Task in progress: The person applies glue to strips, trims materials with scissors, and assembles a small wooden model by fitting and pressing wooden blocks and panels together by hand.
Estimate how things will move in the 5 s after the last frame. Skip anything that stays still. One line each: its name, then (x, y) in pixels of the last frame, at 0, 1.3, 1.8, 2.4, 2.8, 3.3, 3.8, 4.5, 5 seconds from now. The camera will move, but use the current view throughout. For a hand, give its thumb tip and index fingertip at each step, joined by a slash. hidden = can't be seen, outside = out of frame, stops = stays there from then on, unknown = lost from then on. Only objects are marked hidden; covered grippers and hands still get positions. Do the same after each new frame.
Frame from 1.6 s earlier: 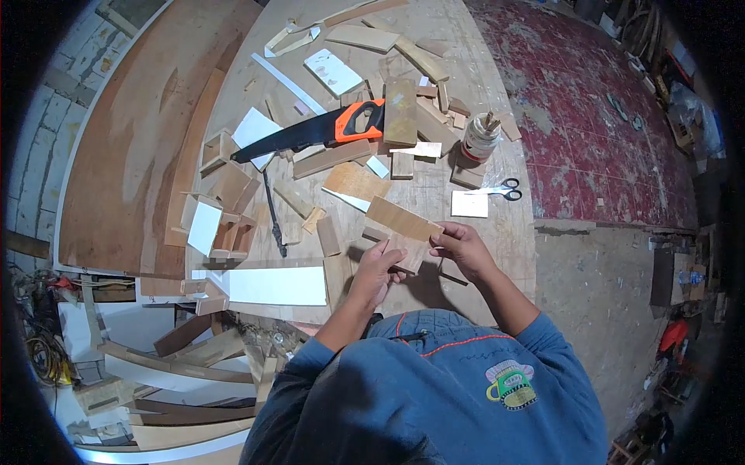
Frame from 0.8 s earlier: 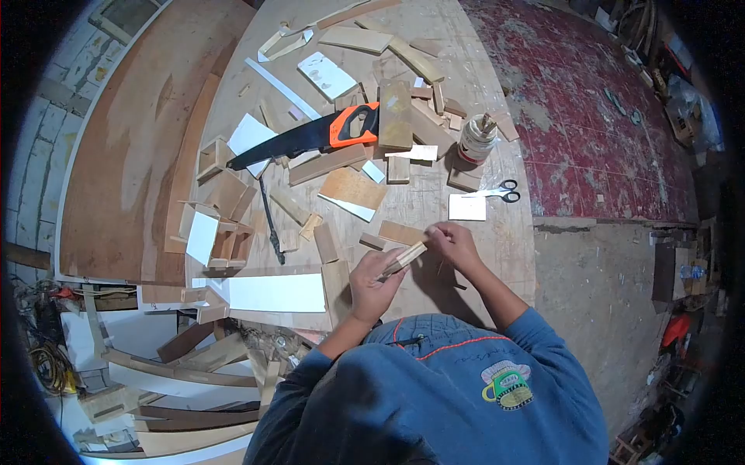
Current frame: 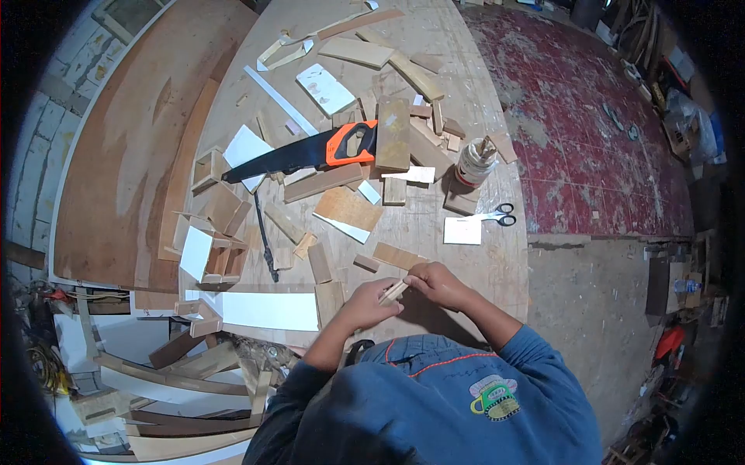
small wooden box model: (393, 292) (392, 301) (392, 332) (385, 324) (392, 323) (387, 308) (384, 304) (390, 301) (376, 286)
black-handled scissors: (492, 215) (433, 302) (427, 323) (426, 313) (428, 311) (429, 302) (418, 298) (415, 291) (441, 249)
left hand: (401, 307)/(403, 281) (408, 315)/(398, 275) (404, 346)/(403, 306) (400, 339)/(401, 299) (401, 340)/(399, 303) (400, 326)/(400, 291) (397, 322)/(394, 284) (399, 318)/(395, 280) (385, 302)/(391, 268)
right hand: (409, 280)/(412, 283) (437, 334)/(442, 292) (436, 344)/(439, 317) (428, 351)/(439, 307) (436, 339)/(440, 307) (431, 333)/(442, 302) (420, 335)/(431, 302) (419, 321)/(429, 294) (454, 262)/(458, 251)

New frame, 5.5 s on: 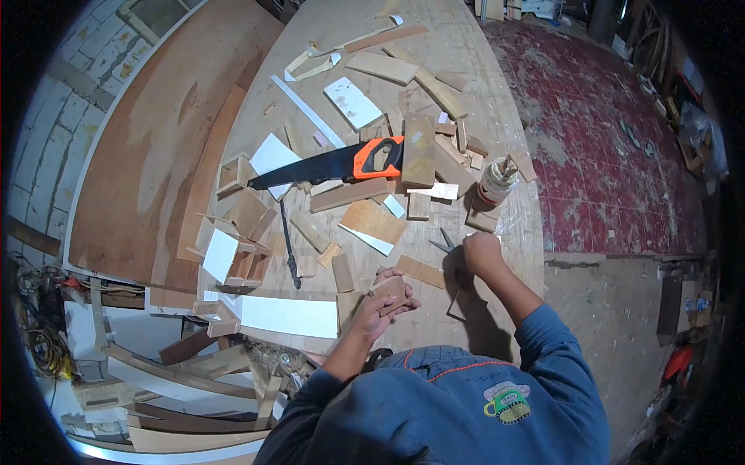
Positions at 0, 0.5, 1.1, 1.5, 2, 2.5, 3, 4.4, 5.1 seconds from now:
small wooden box model: (390, 294) (388, 282) (383, 276) (380, 277) (399, 289) (412, 298) (412, 296) (403, 301) (399, 298)
square wooden block: (462, 306) (462, 306) (462, 306) (462, 306) (462, 306) (462, 306) (451, 302) (432, 295) (427, 290)
left hand: (393, 298)/(399, 272) (381, 281)/(406, 271) (363, 264)/(390, 259) (364, 273)/(383, 258) (393, 291)/(398, 280) (408, 306)/(396, 287) (419, 314)/(404, 284) (407, 314)/(392, 287) (401, 311)/(388, 283)
right hand: (469, 250)/(473, 251) (411, 266)/(403, 259) (424, 287)/(423, 267) (425, 276)/(429, 271) (443, 269)/(443, 258) (452, 285)/(451, 280) (452, 319)/(461, 289) (446, 290)/(447, 281) (444, 299)/(439, 282)

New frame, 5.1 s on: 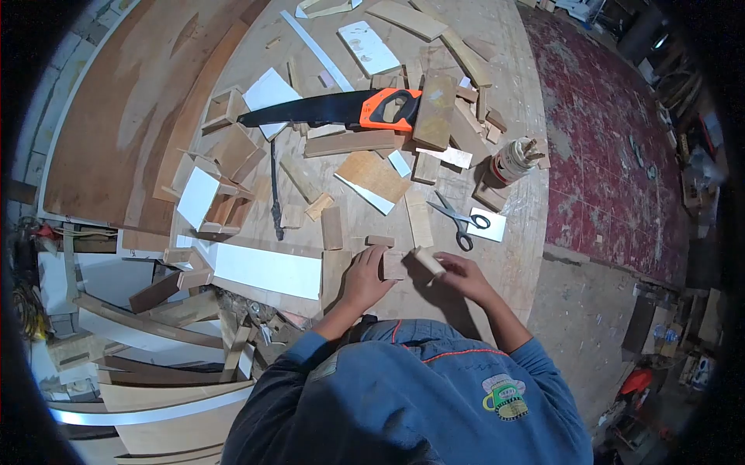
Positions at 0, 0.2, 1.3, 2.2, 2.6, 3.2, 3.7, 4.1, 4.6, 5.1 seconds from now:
short white strip: (398, 163) (398, 163) (398, 163) (396, 163) (400, 184) (392, 205) stops
brick-shaped sharpening stone: (434, 110) (434, 110) (434, 110) (434, 110) (434, 110) (436, 105) (402, 115) stops
small lilac-faced block: (464, 83) (464, 83) (464, 83) (464, 83) (464, 83) (464, 83) (463, 78) (460, 79) (456, 81) (418, 160)
left hand: (393, 280)/(384, 248) (394, 279)/(386, 247) (392, 277)/(382, 245) (393, 276)/(383, 244) (393, 277)/(383, 245) (396, 276)/(387, 243) (391, 275)/(386, 248) (384, 266)/(387, 247) (396, 274)/(388, 245) (396, 274)/(387, 244)
right hand: (443, 274)/(438, 254) (456, 255)/(440, 261) (381, 212)/(384, 185) (399, 169)/(408, 162) (406, 189)/(409, 188) (421, 119)/(441, 100) (457, 81)/(463, 84) (466, 73)/(468, 74) (465, 76)/(465, 71) (406, 88)/(427, 72)

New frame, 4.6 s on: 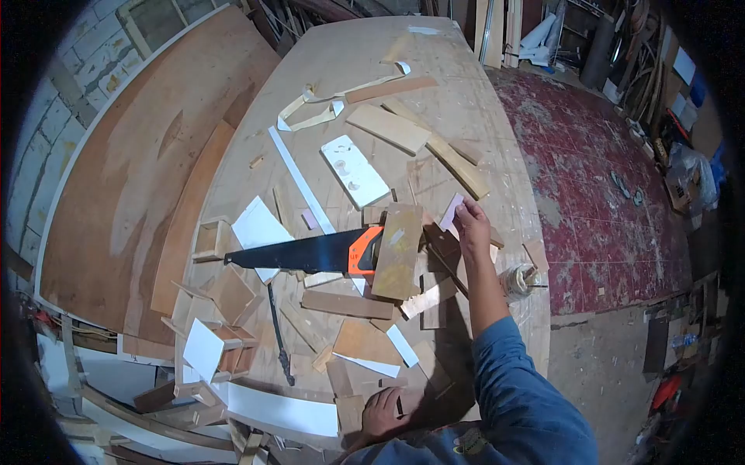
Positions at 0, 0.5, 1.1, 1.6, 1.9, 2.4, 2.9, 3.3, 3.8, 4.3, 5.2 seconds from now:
small wooden box model: (410, 402) (409, 401) (409, 407) hidden hidden hidden (408, 404) (408, 404) (411, 404) (413, 415) (402, 429)
brick-shaped sharpening stone: (397, 251) (396, 251) (465, 228) stops
small lilac-faced block: (451, 212) (425, 301) stops
long white edging strip: (307, 194) (307, 194) (307, 194) (324, 189) (351, 230) stops
orange-handled hand saw: (326, 252) (326, 252) (326, 252) (326, 252) (317, 254) (348, 201) (365, 196) stops
small wooden stick: hidden hidden hidden hidden hidden (355, 246) (356, 244) (381, 290) (442, 384) (468, 381) (468, 377)
left hand: (410, 410)/(399, 388) (410, 411)/(399, 387) (407, 412)/(398, 387) (408, 417)/(401, 390) (406, 415)/(398, 388) (408, 415)/(401, 390) (405, 414)/(399, 388) (408, 413)/(395, 390) (414, 415)/(400, 393) (411, 426)/(402, 404) (402, 438)/(390, 419)
right hand: (460, 206)/(458, 197) (401, 232)/(420, 205) (351, 218)/(348, 197) (327, 215)/(330, 213) (351, 239)/(354, 230) (384, 194)/(385, 192) (359, 238)/(351, 234) (380, 299)/(377, 298) (449, 394)/(451, 386) (475, 396)/(479, 380) (468, 406)/(467, 402)

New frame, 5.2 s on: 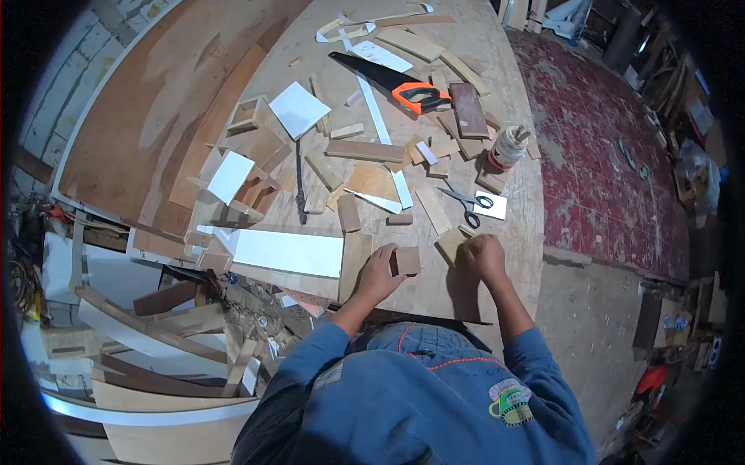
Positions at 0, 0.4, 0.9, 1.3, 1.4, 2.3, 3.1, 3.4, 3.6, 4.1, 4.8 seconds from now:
small wooden box model: (405, 262) (401, 254) (416, 247) (422, 242) (423, 243) (420, 248) (408, 264) (405, 267) (406, 265) (406, 262) (415, 251)
short white strip: (402, 189) (400, 184) (420, 182) hidden hidden hidden hidden hidden hidden hidden hidden
small lilac-faced block: (426, 152) (426, 152) (426, 152) (426, 152) (426, 152) (426, 152) (426, 152) (444, 151) (424, 143) (420, 144) (406, 124)
long white edging strip: (372, 107) (372, 107) (372, 107) (385, 130) (384, 133) (396, 137) (392, 121) stops
notched white veneer piece: (442, 149) (442, 149) (442, 149) (442, 149) (442, 149) (442, 149) (442, 149) (442, 149) (442, 149) (437, 141) (427, 184)
left hand: (403, 276)/(395, 246) (405, 271)/(387, 241) (417, 252)/(406, 230) (419, 244)/(414, 221) (418, 246)/(416, 224) (428, 235)/(429, 228) (410, 253)/(411, 245) (406, 256)/(408, 247) (408, 256)/(409, 247) (406, 253)/(408, 245) (413, 242)/(415, 230)
right hand: (469, 250)/(467, 247) (402, 198)/(414, 194) (430, 193)/(432, 198) (439, 222)/(443, 223) (445, 231)/(445, 229) (446, 223)/(451, 229) (398, 189)/(396, 178) (423, 172)/(419, 157) (395, 187)/(386, 174) (449, 142)/(440, 136) (450, 192)/(444, 185)

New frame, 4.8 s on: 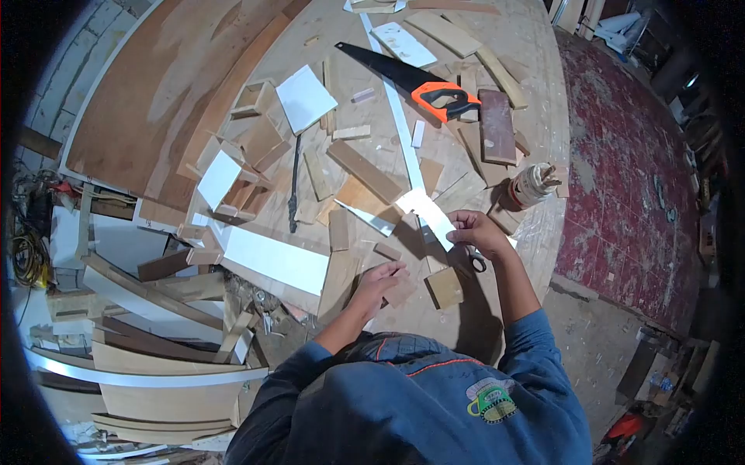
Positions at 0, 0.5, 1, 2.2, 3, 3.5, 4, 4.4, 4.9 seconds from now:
small wooden box model: (398, 289) (406, 289) (406, 296) (406, 289) (417, 301) (417, 300) (413, 291) (410, 284) (403, 281)
notched white veneer piece: (426, 217) (413, 256) (421, 198) stops
small white rectangular panel: (498, 247) (498, 247) (498, 247) (438, 269) (430, 270) (431, 270) (445, 255) (431, 277) (425, 285)
left hand: (398, 280)/(404, 266) (404, 285)/(410, 265) (402, 292)/(408, 275) (401, 291)/(406, 267) (411, 297)/(417, 277) (411, 296)/(417, 276) (408, 292)/(410, 267) (404, 285)/(408, 260) (405, 283)/(405, 260)
right hand: (448, 237)/(443, 226) (433, 269)/(429, 267) (456, 234)/(455, 215) (444, 286)/(445, 290) (436, 290)/(438, 287) (443, 285)/(440, 284) (455, 273)/(456, 274) (443, 288)/(447, 288) (437, 299)/(443, 296)

